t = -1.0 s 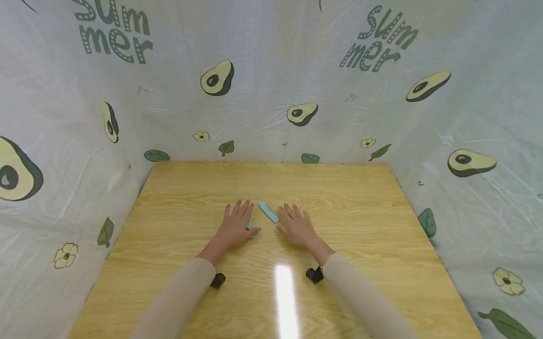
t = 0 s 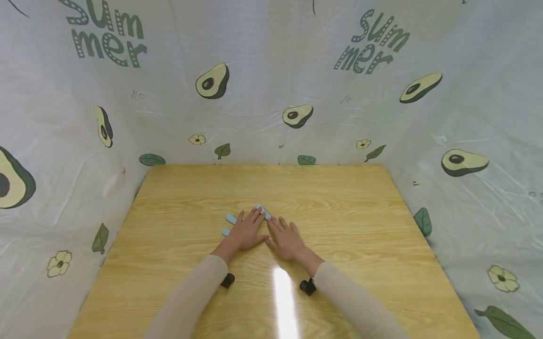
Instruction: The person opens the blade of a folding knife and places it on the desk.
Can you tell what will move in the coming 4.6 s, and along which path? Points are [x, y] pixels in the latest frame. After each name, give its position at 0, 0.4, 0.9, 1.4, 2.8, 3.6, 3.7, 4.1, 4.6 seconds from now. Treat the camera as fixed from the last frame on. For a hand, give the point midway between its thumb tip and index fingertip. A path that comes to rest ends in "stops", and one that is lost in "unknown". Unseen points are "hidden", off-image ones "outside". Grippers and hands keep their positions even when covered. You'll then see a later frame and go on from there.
light blue folding knife: [265, 213] [263, 215] [264, 216] [266, 216] [264, 215] [266, 223] [265, 222] [264, 219] [270, 225]
left hand: [267, 226] [266, 229] [266, 230] [259, 221] [253, 216] [260, 222] [260, 221] [259, 219] [260, 225]

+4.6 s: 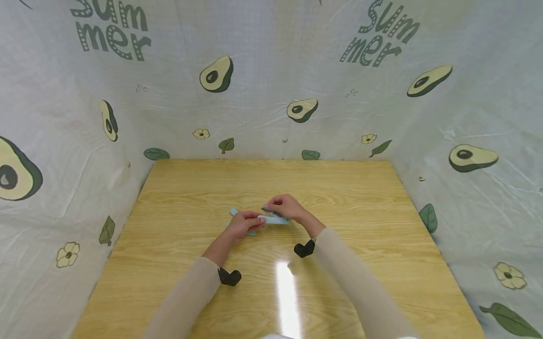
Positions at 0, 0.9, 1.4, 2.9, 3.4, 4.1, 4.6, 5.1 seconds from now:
light blue folding knife: [274, 220] [272, 217] [267, 210] stops
left hand: [264, 220] [259, 215] [252, 208] [252, 205] [251, 206] [249, 206] [249, 206] [233, 203]
right hand: [267, 210] [283, 198] [296, 202] [295, 207] [292, 208] [293, 208] [292, 208] [288, 208]

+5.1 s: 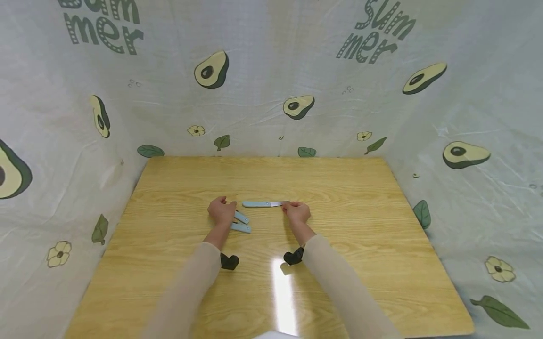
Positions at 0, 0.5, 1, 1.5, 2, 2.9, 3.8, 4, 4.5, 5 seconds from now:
light blue folding knife: [241, 218] [241, 218] [235, 215] [235, 213] [245, 205] [264, 215] [264, 223] stops
left hand: [229, 201] [222, 206] [226, 210] [228, 209] [235, 206] [256, 216] [257, 222] stops
right hand: [284, 205] [255, 213] [248, 221] [251, 217] [257, 209] [264, 215] [263, 219] [262, 218] [260, 220] [264, 211]

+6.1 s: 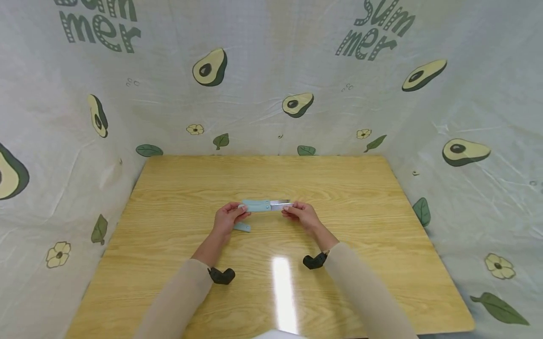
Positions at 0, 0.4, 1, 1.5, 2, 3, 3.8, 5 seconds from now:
light blue folding knife: [241, 227] [241, 227] [241, 227] [241, 227] [241, 227] [241, 227] [237, 226] [259, 220]
left hand: [244, 208] [247, 213] [246, 210] [245, 209] [243, 208] [221, 218] [226, 225] [248, 222]
right hand: [289, 211] [290, 213] [288, 209] [289, 208] [289, 209] [257, 225] [250, 236] [264, 222]

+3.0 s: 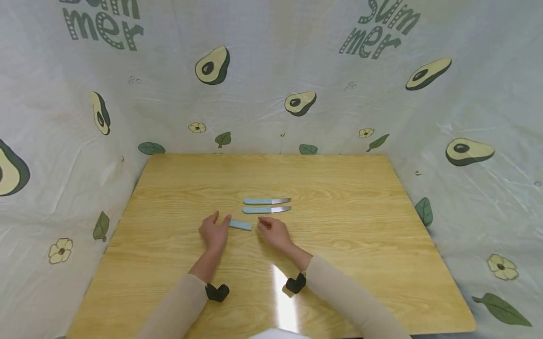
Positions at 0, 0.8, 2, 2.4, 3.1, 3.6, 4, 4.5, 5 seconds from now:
light blue folding knife: [239, 224] [239, 224] [261, 219] [266, 221] [264, 225] [270, 232] [271, 236] [267, 231] [260, 218]
left hand: [223, 216] [228, 223] [250, 220] [258, 225] [260, 228] [261, 232] [263, 235] [256, 231] [245, 220]
right hand: [259, 224] [252, 234] [266, 220] [266, 224] [266, 223] [265, 223] [264, 226] [278, 213] [291, 213]

